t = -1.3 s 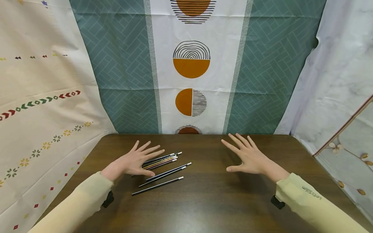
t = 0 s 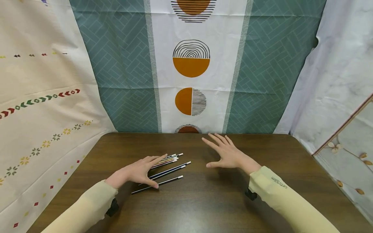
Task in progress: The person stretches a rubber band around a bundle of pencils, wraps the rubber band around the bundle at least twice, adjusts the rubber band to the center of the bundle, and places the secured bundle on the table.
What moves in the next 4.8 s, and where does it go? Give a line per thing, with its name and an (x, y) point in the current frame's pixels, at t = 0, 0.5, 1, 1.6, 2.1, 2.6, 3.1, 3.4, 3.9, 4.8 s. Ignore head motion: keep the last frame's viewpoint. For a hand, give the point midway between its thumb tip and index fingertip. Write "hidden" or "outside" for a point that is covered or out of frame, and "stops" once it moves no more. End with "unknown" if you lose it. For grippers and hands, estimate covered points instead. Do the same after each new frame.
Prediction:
bundle of pencils: (161, 170) (162, 169) (163, 169) (174, 167) (176, 166) (176, 167) (175, 166) stops
left hand: (161, 170) (161, 170) (163, 170) (173, 168) (177, 168) (177, 168) (169, 165) (163, 166) stops

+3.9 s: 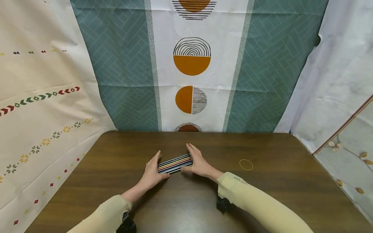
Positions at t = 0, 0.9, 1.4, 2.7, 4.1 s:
left hand: (163, 164) (163, 165) (165, 165) (166, 169) (164, 173)
right hand: (182, 156) (179, 157) (180, 158) (183, 163) (185, 166)

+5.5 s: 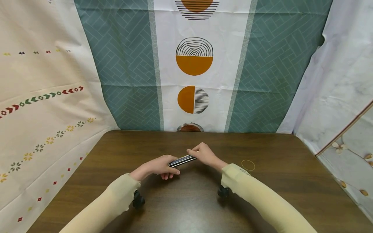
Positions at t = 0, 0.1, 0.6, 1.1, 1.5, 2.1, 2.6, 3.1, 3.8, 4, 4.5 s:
bundle of pencils: (177, 162) (178, 162) (181, 160) (183, 159) (184, 160) (183, 158) (183, 158) (186, 159) stops
left hand: (177, 172) (180, 171) (183, 168) (187, 164) (188, 165) (187, 164) (187, 164) (189, 163) (192, 164) stops
right hand: (188, 156) (188, 156) (191, 152) (190, 148) (190, 146) (194, 144) (195, 147) (193, 152) (207, 153) (225, 153) (247, 162)

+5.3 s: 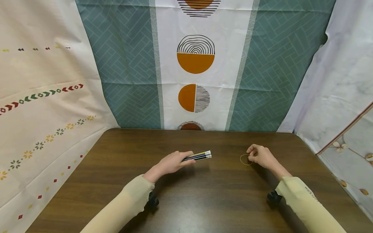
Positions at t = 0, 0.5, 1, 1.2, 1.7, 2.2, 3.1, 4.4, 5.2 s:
bundle of pencils: (189, 158) (190, 157) (190, 157) (190, 157) (190, 158) (191, 158) (188, 144) (192, 149) (193, 158)
yellow rubber band: (246, 159) (242, 157) (236, 156) (235, 153) (218, 153) (203, 154) (197, 148) (202, 140) (203, 151)
left hand: (193, 162) (194, 161) (193, 162) (193, 162) (195, 163) (196, 163) (194, 144) (198, 147) (197, 161)
right hand: (248, 156) (243, 154) (230, 149) (227, 148) (214, 154) (199, 155) (197, 160) (204, 138) (199, 142)

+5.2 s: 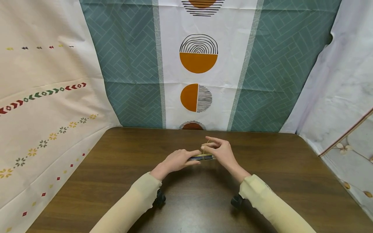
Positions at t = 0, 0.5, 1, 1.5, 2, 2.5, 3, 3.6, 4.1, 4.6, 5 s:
bundle of pencils: (195, 158) (198, 169) (200, 167) (199, 160) (194, 147) (194, 148) (194, 150) (194, 152) (195, 154) stops
yellow rubber band: (205, 151) (206, 160) (207, 161) (206, 155) (198, 142) (201, 143) (201, 148) (203, 151) (203, 153) stops
left hand: (199, 161) (202, 173) (204, 173) (205, 162) (198, 147) (198, 149) (199, 155) (199, 157) (199, 160) stops
right hand: (201, 142) (198, 147) (199, 147) (202, 144) (207, 134) (205, 137) (202, 141) (203, 149) (205, 153) (204, 155) (203, 155)

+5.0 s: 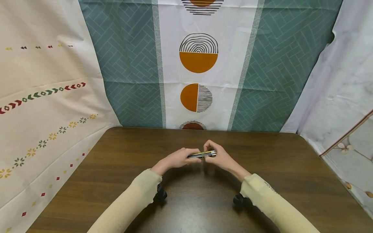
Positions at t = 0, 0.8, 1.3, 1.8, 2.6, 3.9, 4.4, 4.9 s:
bundle of pencils: (195, 155) (195, 156) (200, 155) (200, 156) (201, 155) (202, 157) (203, 156) (204, 154)

